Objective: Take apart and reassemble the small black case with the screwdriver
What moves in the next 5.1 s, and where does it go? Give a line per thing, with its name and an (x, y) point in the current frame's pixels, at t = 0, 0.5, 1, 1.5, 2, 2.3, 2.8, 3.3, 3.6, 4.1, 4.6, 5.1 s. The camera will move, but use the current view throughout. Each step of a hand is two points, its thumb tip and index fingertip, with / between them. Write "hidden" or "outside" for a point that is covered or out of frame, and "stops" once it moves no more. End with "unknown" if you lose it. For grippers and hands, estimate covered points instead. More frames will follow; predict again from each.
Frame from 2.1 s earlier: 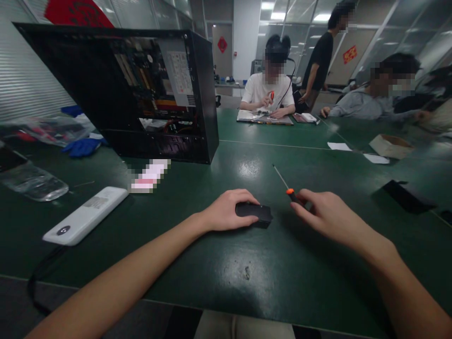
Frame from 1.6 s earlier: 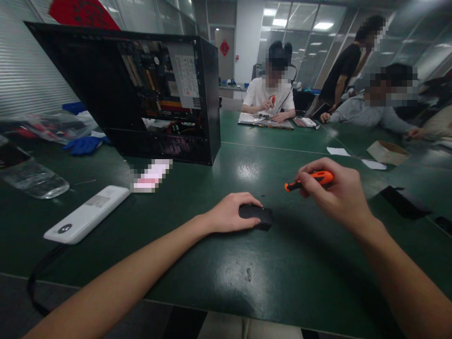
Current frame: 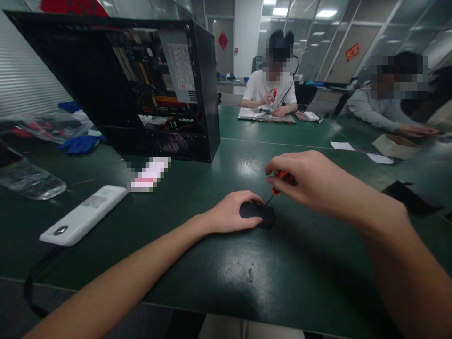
orange and black screwdriver: (278, 186) (278, 189) (277, 189) (280, 185) (280, 187) (281, 185) (280, 187) (282, 186) (283, 185) (275, 194) (273, 197) (270, 199)
right hand: (273, 184)/(270, 182) (279, 188)/(272, 188) (282, 191)/(267, 189) (277, 188)/(271, 183) (276, 184)/(276, 184) (277, 187)/(275, 185) (276, 183)/(275, 182) (279, 180)/(277, 179) (287, 185)/(282, 181) (279, 194)/(279, 194) (269, 189)/(277, 184) (266, 194)/(272, 189)

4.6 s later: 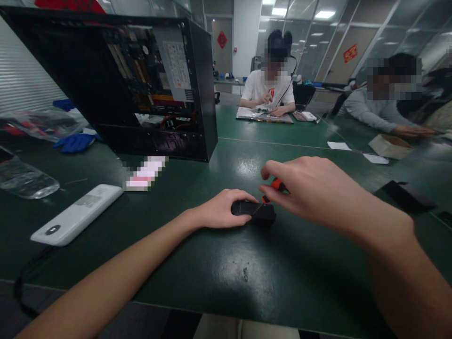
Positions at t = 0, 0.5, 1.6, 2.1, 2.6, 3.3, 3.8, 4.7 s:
right hand: (264, 188)/(271, 183) (260, 193)/(266, 188) (268, 198)/(267, 199) (269, 201)/(257, 201) (262, 186)/(266, 179) (272, 200)/(269, 196) (270, 197)/(269, 199) (257, 195)/(269, 193)

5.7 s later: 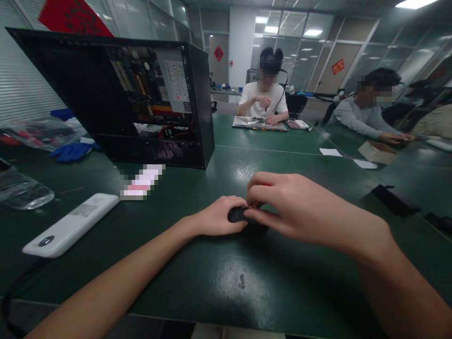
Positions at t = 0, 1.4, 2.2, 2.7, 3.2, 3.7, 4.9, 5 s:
orange and black screwdriver: hidden (258, 202) (208, 195) (225, 195) (238, 197) (317, 200) (301, 202) (301, 201)
flat black case cover plate: (242, 214) (249, 216) (245, 217) (246, 217) (243, 216) (252, 217) stops
left hand: (245, 226)/(250, 218) (245, 227)/(255, 212) (210, 163)/(214, 181) (244, 208)/(243, 197) (232, 181)/(249, 191) (254, 231)/(257, 203) (257, 229)/(258, 213) (257, 228)/(258, 213)
right hand: (252, 211)/(256, 212) (262, 200)/(252, 201) (242, 234)/(243, 213) (245, 227)/(243, 211) (249, 213)/(245, 203) (352, 174)/(334, 183) (323, 180)/(313, 189) (319, 179)/(311, 189)

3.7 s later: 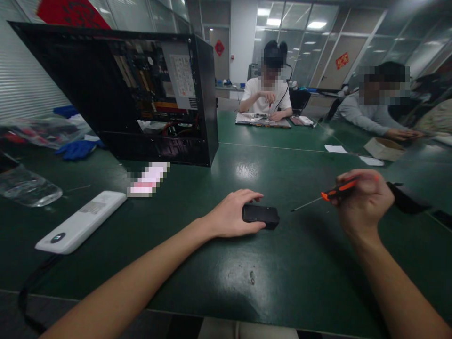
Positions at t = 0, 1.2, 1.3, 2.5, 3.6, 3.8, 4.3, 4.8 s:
orange and black screwdriver: (328, 196) (311, 197) (311, 197) (308, 209) (317, 211) (314, 212) (313, 210) (313, 208)
left hand: (263, 226)/(265, 199) (265, 224)/(266, 208) stops
right hand: (366, 169)/(345, 178) (334, 175)/(323, 185) (331, 175)/(321, 184) (301, 212)/(311, 218) (310, 213)/(321, 213) (309, 214)/(322, 214) (308, 212)/(319, 212) (309, 211)/(318, 208)

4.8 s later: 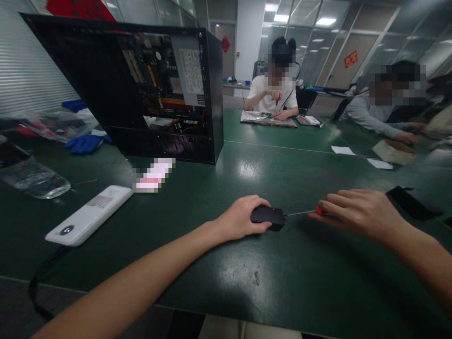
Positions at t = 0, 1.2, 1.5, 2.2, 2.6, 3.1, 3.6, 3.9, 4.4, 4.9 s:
orange and black screwdriver: (321, 211) (319, 214) (316, 211) (315, 216) (326, 211) (290, 217) (292, 215) (293, 215) (299, 206) (287, 200)
flat black case cover plate: (268, 215) (267, 214) (267, 213) (266, 213) (267, 214) (268, 215) (267, 212) (267, 210) (270, 204) (265, 204)
left hand: (270, 226)/(271, 211) (270, 226)/(271, 211) (270, 226)/(272, 210) (269, 223)/(271, 208) (270, 224)/(273, 209) (272, 226)/(274, 210) (251, 220)/(255, 206) (251, 216)/(256, 204) (260, 194)/(260, 202) (252, 190)/(254, 188)
right hand: (316, 213)/(326, 211) (315, 219)/(318, 216) (317, 212)/(322, 211) (308, 222)/(311, 224) (314, 219)/(316, 217) (279, 227)/(276, 213) (279, 225)/(276, 212) (280, 223)/(277, 211) (286, 207)/(285, 207) (283, 201)/(281, 202)

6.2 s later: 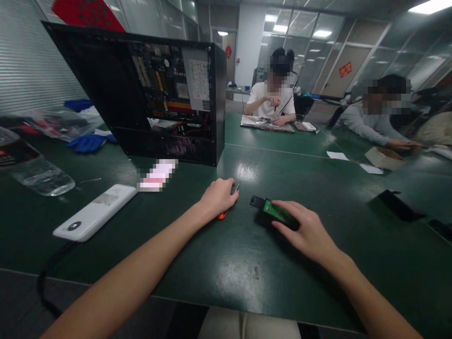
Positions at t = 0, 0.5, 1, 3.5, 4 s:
orange and black screwdriver: (228, 205) (228, 214) stops
small black case with green circuit board: (280, 216) hidden hidden (447, 245) (447, 245)
left hand: (238, 192)/(235, 188) (236, 195)/(238, 196) (237, 196)/(238, 197) stops

